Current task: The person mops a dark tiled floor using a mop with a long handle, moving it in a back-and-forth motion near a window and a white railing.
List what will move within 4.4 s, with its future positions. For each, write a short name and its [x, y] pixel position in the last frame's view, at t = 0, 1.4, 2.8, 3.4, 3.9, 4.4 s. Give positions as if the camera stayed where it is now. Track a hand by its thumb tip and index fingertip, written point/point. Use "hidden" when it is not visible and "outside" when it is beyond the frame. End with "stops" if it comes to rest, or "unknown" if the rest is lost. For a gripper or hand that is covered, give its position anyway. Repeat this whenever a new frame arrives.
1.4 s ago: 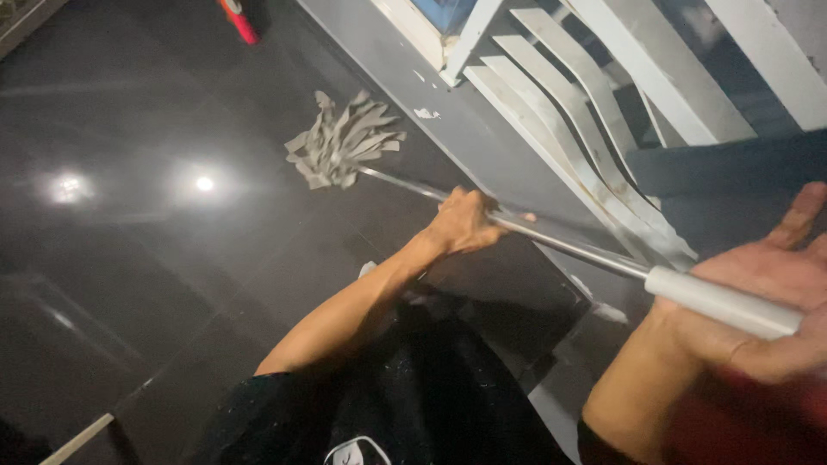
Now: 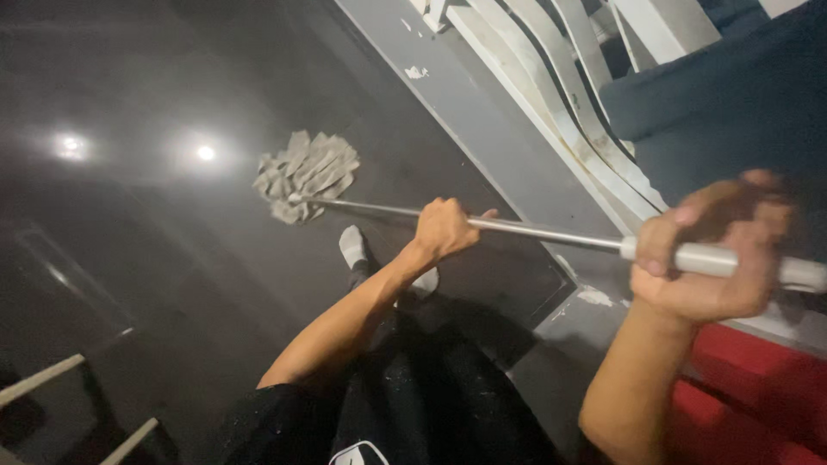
grey strip mop with long metal handle: [481, 222] [447, 231] [499, 262] [543, 246] [447, 249] [479, 233]
left hand: [494, 213]/[458, 235] [451, 220]/[427, 238] [476, 263]/[470, 261] [530, 238]/[537, 228] [448, 239]/[433, 244] [488, 219]/[476, 228]
right hand: [754, 232]/[747, 174] [682, 265]/[633, 269] [756, 327]/[707, 337] [765, 426]/[702, 404] [674, 259]/[630, 275] [770, 324]/[678, 312]

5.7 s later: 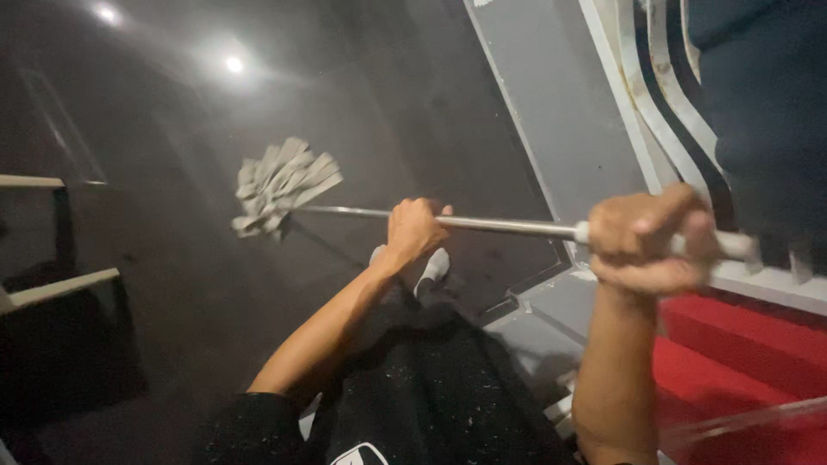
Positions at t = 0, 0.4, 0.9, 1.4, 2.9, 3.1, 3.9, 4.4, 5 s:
grey strip mop with long metal handle: [450, 221] [432, 231] [559, 186] [509, 208] [483, 187] [529, 179] [467, 195] [556, 179] [557, 208]
left hand: [450, 210]/[437, 219] [426, 226]/[413, 230] [574, 181]/[540, 189] [514, 208]/[488, 219] [474, 169]/[458, 187] [536, 161]/[513, 176] [460, 186]/[439, 198] [562, 175]/[517, 175] [545, 193]/[504, 198]
right hand: [703, 222]/[654, 234] [618, 196]/[583, 215] [771, 292]/[783, 282] [808, 160]/[755, 198] [776, 228]/[709, 240] [804, 332]/[747, 318] [729, 217]/[665, 232] [824, 301]/[765, 293] [789, 290]/[781, 278]

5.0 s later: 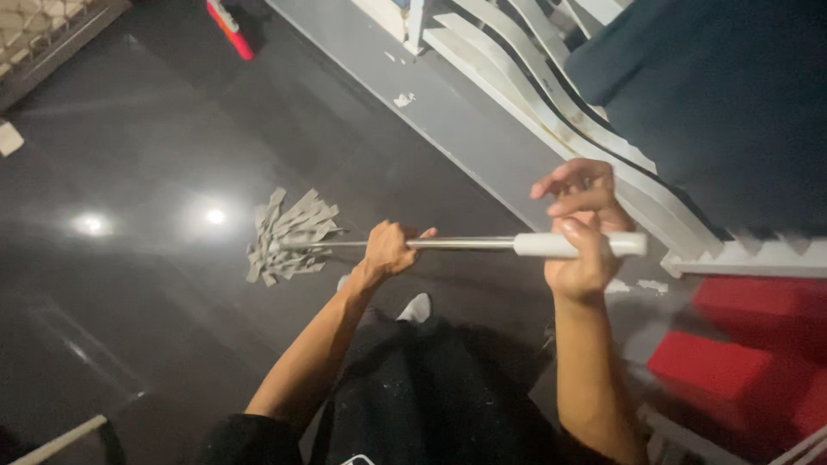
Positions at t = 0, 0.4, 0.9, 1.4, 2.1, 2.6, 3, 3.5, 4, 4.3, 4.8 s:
grey strip mop with long metal handle: [421, 243] [445, 254] [520, 239] [449, 233] [531, 189] [474, 195] [506, 168] [493, 151] [471, 175] [504, 135] [449, 163]
left hand: [435, 232]/[412, 251] [441, 245]/[416, 258] [506, 225]/[474, 239] [443, 229]/[419, 246] [518, 209]/[501, 199] [474, 201]/[443, 217] [504, 172]/[484, 184] [487, 157]/[455, 175] [465, 180]/[439, 196] [498, 138]/[466, 153] [430, 179]/[429, 175]
right hand: [570, 228]/[556, 222] [581, 254]/[575, 245] [725, 315]/[719, 300] [624, 213]/[609, 209] [775, 291]/[710, 306] [702, 182]/[682, 219] [696, 237]/[685, 274] [734, 139]/[716, 182] [714, 120]/[699, 167] [734, 133]/[718, 184] [652, 79]/[639, 119]

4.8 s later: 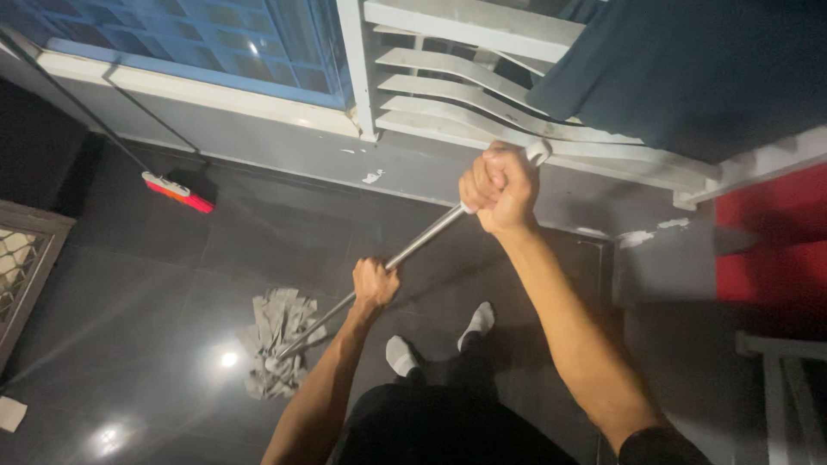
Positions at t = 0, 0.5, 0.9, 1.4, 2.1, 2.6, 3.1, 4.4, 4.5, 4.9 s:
grey strip mop with long metal handle: [398, 260] [419, 228] [419, 236] [406, 242] [375, 213] [331, 214] [289, 194] [227, 234] [218, 249] [187, 234]
left hand: [395, 265]/[392, 261] [419, 216]/[412, 231] [413, 238]/[412, 234] [400, 247]/[397, 245] [380, 218]/[374, 218] [343, 232]/[341, 225] [315, 207]/[319, 200] [269, 237]/[271, 235] [260, 249]/[264, 247] [236, 220]/[242, 228]
right hand: [495, 152]/[505, 181] [553, 197]/[563, 226] [558, 163]/[566, 194] [526, 177]/[538, 205] [476, 120]/[495, 146] [392, 96]/[412, 121] [345, 178]/[354, 199] [276, 145]/[292, 171] [268, 158]/[287, 183] [214, 198]/[244, 211]

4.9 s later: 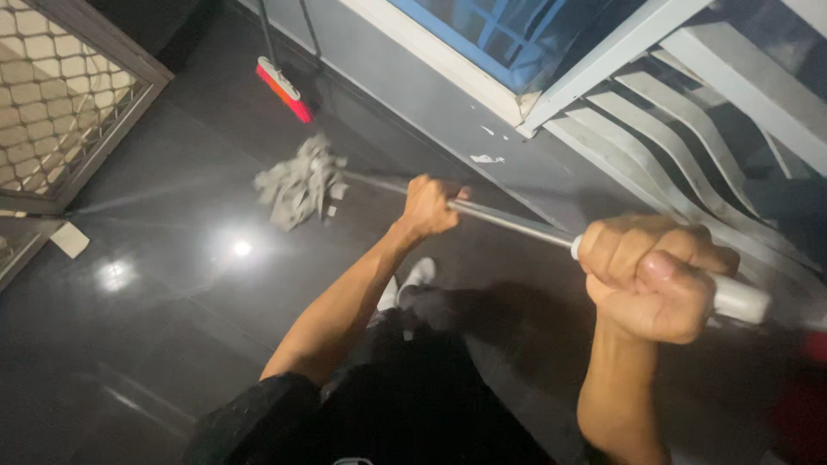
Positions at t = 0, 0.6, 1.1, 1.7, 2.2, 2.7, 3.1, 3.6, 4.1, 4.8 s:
grey strip mop with long metal handle: [461, 207] [397, 225] [434, 187] [361, 245] [362, 208] [339, 219] [328, 167] [339, 199] [296, 172] [292, 211]
left hand: [465, 193]/[458, 200] [398, 222]/[394, 224] [443, 177]/[438, 183] [366, 251]/[353, 260] [386, 193]/[381, 203] [361, 211]/[358, 220] [355, 146]/[349, 161] [356, 191]/[351, 204] [328, 154]/[325, 171] [319, 201]/[313, 222]
right hand: [653, 263]/[659, 285] [547, 171]/[551, 198] [610, 218]/[614, 236] [484, 168]/[486, 193] [530, 237]/[539, 266] [467, 81]/[475, 138] [442, 183]/[449, 210] [494, 54]/[493, 110] [393, 164]/[417, 194] [386, 90]/[402, 133]

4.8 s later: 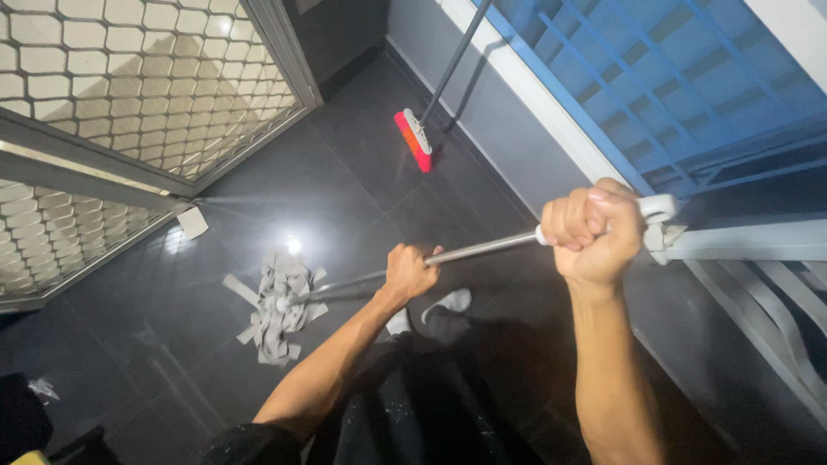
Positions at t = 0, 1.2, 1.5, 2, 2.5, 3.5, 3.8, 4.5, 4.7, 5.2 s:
grey strip mop with long metal handle: [439, 258] [457, 247] [479, 225] [485, 230] [518, 184] [520, 163] [496, 178] [504, 203] [476, 230] [497, 245]
left hand: [442, 248]/[428, 265] [461, 228]/[446, 250] [484, 197]/[469, 220] [483, 213]/[471, 234] [518, 179]/[496, 178] [520, 154]/[499, 174] [488, 174]/[467, 192] [508, 190]/[510, 183] [474, 231]/[478, 222] [494, 235]/[494, 228]
right hand: [603, 192]/[605, 229] [605, 172]/[605, 204] [633, 207]/[639, 232] [657, 117]/[663, 171] [758, 179]/[749, 210] [806, 84]/[772, 151] [772, 64]/[746, 126] [709, 290]/[682, 308] [759, 288]/[705, 324] [743, 412]/[710, 424]

